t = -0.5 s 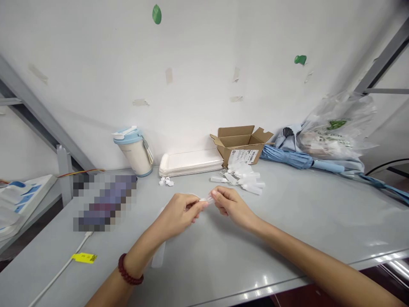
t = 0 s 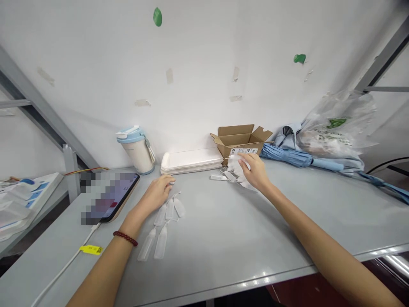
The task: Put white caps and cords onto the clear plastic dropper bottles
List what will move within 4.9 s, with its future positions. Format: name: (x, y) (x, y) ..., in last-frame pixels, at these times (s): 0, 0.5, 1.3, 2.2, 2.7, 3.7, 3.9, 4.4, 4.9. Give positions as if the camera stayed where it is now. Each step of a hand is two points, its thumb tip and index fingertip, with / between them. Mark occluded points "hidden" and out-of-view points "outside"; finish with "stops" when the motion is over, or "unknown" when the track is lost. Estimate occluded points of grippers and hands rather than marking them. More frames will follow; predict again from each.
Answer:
clear plastic dropper bottle: (179, 207) (179, 207) (189, 197) (204, 193) (207, 196) (206, 192) (207, 194) (208, 194) (207, 198)
small white cap: hidden (171, 185) (173, 179) (194, 189) (197, 191) (198, 192) (198, 194) (199, 194) (201, 197)
left hand: (171, 185)/(176, 182) (173, 187)/(176, 184) (179, 180)/(177, 176) (197, 191)/(198, 192) (199, 190)/(200, 194) (200, 189)/(197, 205) (204, 194)/(194, 208) (203, 191)/(196, 210) (201, 194)/(195, 208)
right hand: (240, 160)/(235, 155) (245, 160)/(239, 157) (189, 208)/(189, 207) (207, 193)/(205, 197) (206, 189)/(209, 191) (210, 191)/(205, 191) (208, 185)/(216, 198) (208, 197)/(206, 193) (204, 193)/(211, 204)

